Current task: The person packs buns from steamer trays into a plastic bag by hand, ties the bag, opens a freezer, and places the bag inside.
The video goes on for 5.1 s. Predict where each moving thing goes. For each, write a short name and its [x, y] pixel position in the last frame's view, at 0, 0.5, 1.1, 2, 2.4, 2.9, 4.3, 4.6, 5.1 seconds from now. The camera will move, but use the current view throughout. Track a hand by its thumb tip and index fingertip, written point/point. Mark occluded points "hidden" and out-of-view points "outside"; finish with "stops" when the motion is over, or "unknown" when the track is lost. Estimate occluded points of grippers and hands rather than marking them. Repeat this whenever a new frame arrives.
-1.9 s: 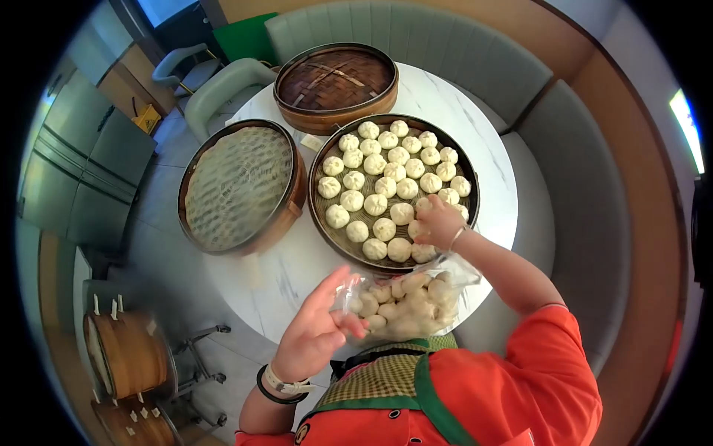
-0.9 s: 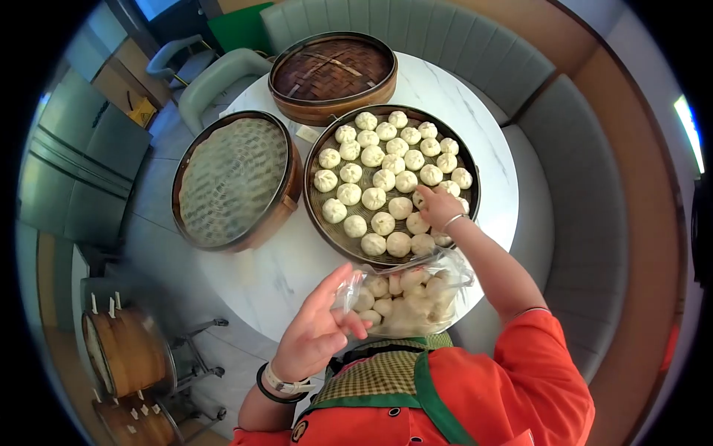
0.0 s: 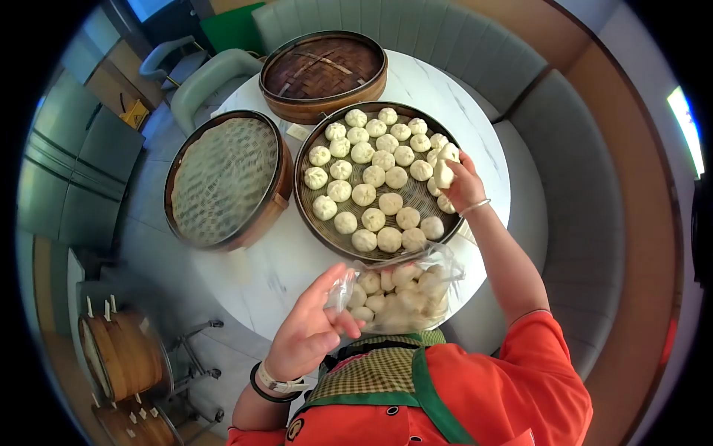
clear plastic bag of buns: [397, 294] [370, 294] [376, 291] [378, 290] [371, 295] [366, 294] [357, 302] [374, 297] [373, 297]
handful of white buns: [444, 167] [366, 311] hidden hidden hidden hidden hidden hidden hidden
white steamed bun: [408, 217] [408, 217] [389, 206] [389, 205] [354, 277] hidden hidden hidden hidden
handful of white buns: [375, 233] [375, 233] [375, 233] [375, 233] [375, 233] [367, 232] [350, 295] hidden hidden
pair of white buns: [422, 234] [422, 234] [422, 234] [422, 234] [422, 234] [422, 234] [422, 234] [422, 234] [424, 206]
left hand: [337, 339]/[338, 266] [306, 331]/[308, 264] [316, 342]/[316, 274] [317, 331]/[320, 266] [312, 323]/[310, 263] [304, 331]/[302, 270] stops
right hand: [449, 162]/[452, 150] [397, 326]/[365, 312] [395, 219]/[382, 200] [394, 215]/[389, 193] [366, 283]/[346, 263] [367, 247]/[359, 223] [369, 321]/[346, 300] [414, 238]/[412, 214] [418, 212]/[421, 199]

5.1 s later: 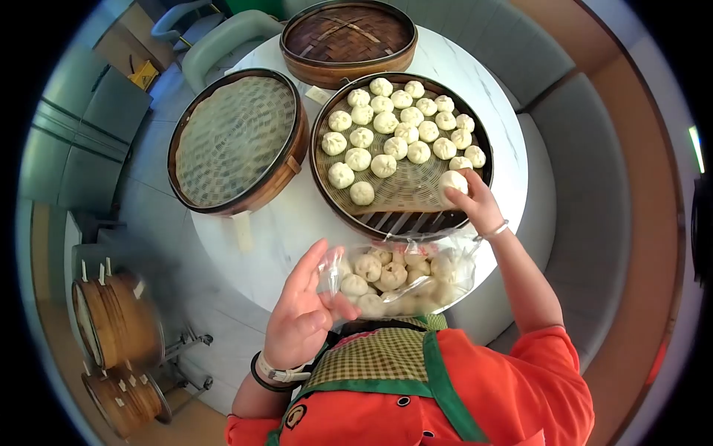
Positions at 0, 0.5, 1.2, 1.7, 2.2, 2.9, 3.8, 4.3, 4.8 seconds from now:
clear plastic bag of buns: [399, 279] [386, 271] [379, 265] [379, 275] [375, 280] [388, 284] [388, 280] [390, 273] [391, 265]
pair of white buns: [350, 167] [350, 167] [358, 182] [360, 180] [376, 280] hidden hidden hidden hidden
left hand: [322, 315]/[321, 242] [315, 307]/[311, 230] [305, 304]/[306, 233] [304, 308]/[305, 236] [289, 306]/[300, 232] [303, 320]/[308, 243] [307, 316]/[308, 239] unknown
right hand: [445, 191]/[447, 178] [361, 188]/[363, 163] [363, 208]/[358, 176] [361, 200]/[357, 171] [393, 299]/[372, 283] [388, 196]/[388, 161] [404, 181]/[400, 164] [424, 169]/[425, 147] [424, 156]/[424, 144]

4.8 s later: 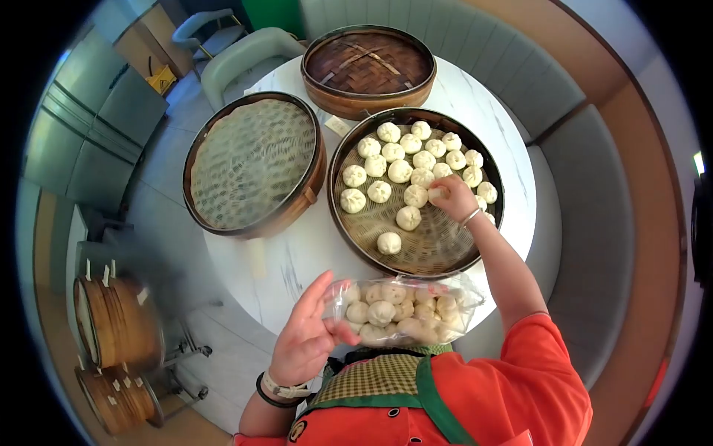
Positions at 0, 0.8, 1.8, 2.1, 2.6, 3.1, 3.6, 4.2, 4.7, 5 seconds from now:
clear plastic bag of buns: [403, 311] hidden [402, 302] [408, 302] [405, 297] [403, 293] [401, 292] [405, 296] [392, 307] [387, 319]
cluster of white buns: [427, 175] [427, 175] [427, 175] [427, 171] [425, 167] [427, 173] [430, 180] [438, 196] [398, 286] [371, 309]
right hand: [434, 198]/[435, 187] [440, 208]/[439, 194] [426, 201]/[419, 182] [409, 185]/[415, 169] [413, 179]/[420, 151] [423, 174]/[431, 164] [427, 181]/[421, 169] [452, 194]/[439, 185] [407, 294]/[384, 267] [380, 319]/[369, 295]

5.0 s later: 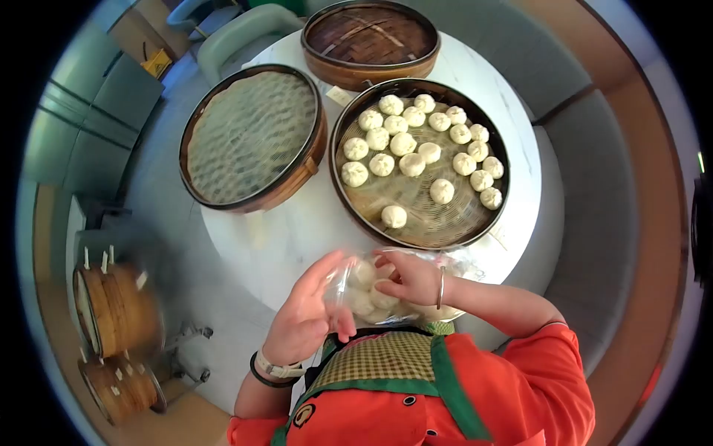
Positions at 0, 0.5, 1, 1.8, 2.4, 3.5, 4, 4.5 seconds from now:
clear plastic bag of buns: [396, 292] [414, 283] [410, 284] [404, 324] [402, 328] [396, 326] [394, 323] [389, 330]
trio of white buns: [428, 169] [421, 159] [457, 187] [436, 309] [423, 303] [382, 302] [387, 316] [374, 314]
left hand: [329, 325]/[336, 252] [337, 325]/[338, 253] [331, 313]/[336, 245] [329, 359]/[343, 281] [336, 363]/[347, 286] [332, 358]/[343, 284] [330, 352]/[341, 281] [326, 354]/[337, 281]
right hand: [385, 294]/[374, 269] [411, 175]/[419, 143] [470, 167]/[444, 179] [443, 274]/[420, 276] [412, 315]/[411, 290] [379, 312]/[368, 297] [396, 327]/[385, 314] [372, 301]/[358, 288]

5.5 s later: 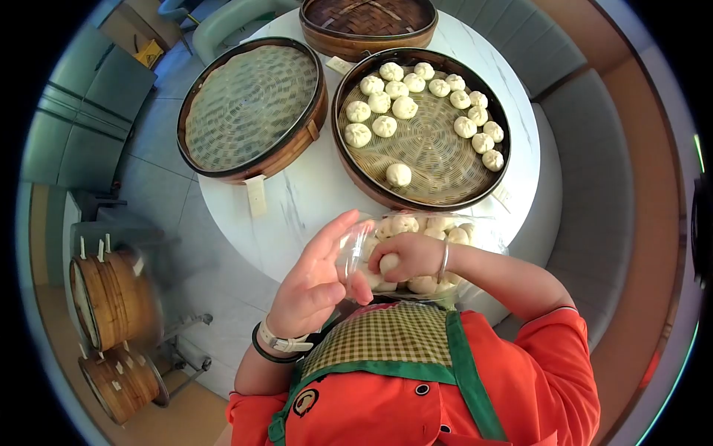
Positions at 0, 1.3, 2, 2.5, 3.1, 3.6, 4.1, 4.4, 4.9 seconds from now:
clear plastic bag of buns: [412, 259] [420, 226] [418, 220] [423, 232] [414, 227] [418, 243] [436, 260] [457, 266] [480, 245]
handful of white buns: [367, 125] [367, 123] [354, 120] [386, 104] [348, 124] [395, 251] hidden hidden hidden
left hand: [343, 287]/[351, 214] [341, 255]/[344, 193] [347, 248]/[347, 192] [347, 251]/[350, 193] [339, 256]/[339, 199] [336, 261]/[345, 200] [357, 263]/[373, 198] [406, 338]/[406, 213] [400, 299]/[389, 208]
right hand: [388, 278]/[376, 269] [379, 141]/[377, 113] [358, 144]/[348, 115] [389, 90]/[386, 92] [341, 136]/[346, 113] [415, 271]/[395, 234] [488, 286]/[481, 259] [517, 278]/[524, 249] [477, 141]/[494, 123]

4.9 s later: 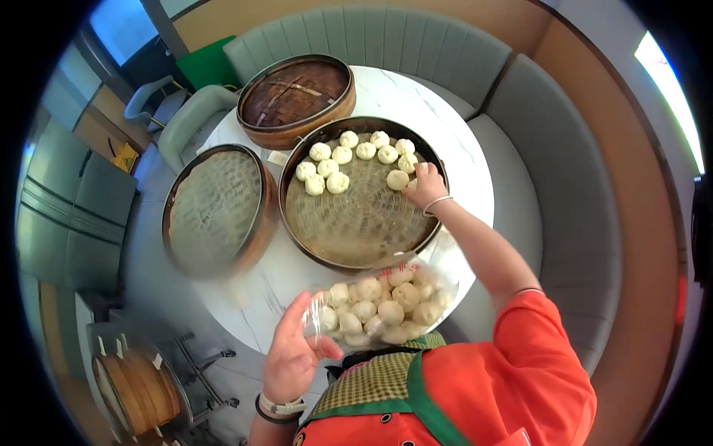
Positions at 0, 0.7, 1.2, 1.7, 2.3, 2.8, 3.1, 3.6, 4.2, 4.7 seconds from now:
clear plastic bag of buns: [381, 304] [358, 293] [360, 289] [359, 292] [339, 303] [359, 279] [354, 272] [354, 273] [351, 275] [328, 293]
handful of white buns: [421, 183] [422, 182] [420, 187] [443, 153] [362, 309] hidden hidden hidden hidden hidden
handful of white buns: [400, 155] [400, 155] [400, 155] [400, 155] [400, 155] [397, 151] [395, 151] [397, 149] [411, 116] [337, 309]
left hand: [307, 360]/[302, 294] [288, 343]/[290, 285] [290, 338]/[292, 280] [290, 341]/[290, 283] [279, 337]/[285, 281] [284, 331]/[283, 277] [278, 324]/[281, 274] [278, 318]/[283, 273] [275, 309]/[282, 267] [273, 323]/[279, 275]
right hand: [407, 191]/[419, 167] [408, 181]/[419, 166] [405, 197]/[414, 168] [434, 130]/[432, 142] [373, 319]/[352, 299] [378, 164]/[396, 139] [384, 161]/[393, 145] [386, 160]/[396, 144] [410, 102]/[403, 112] [356, 295]/[340, 280]

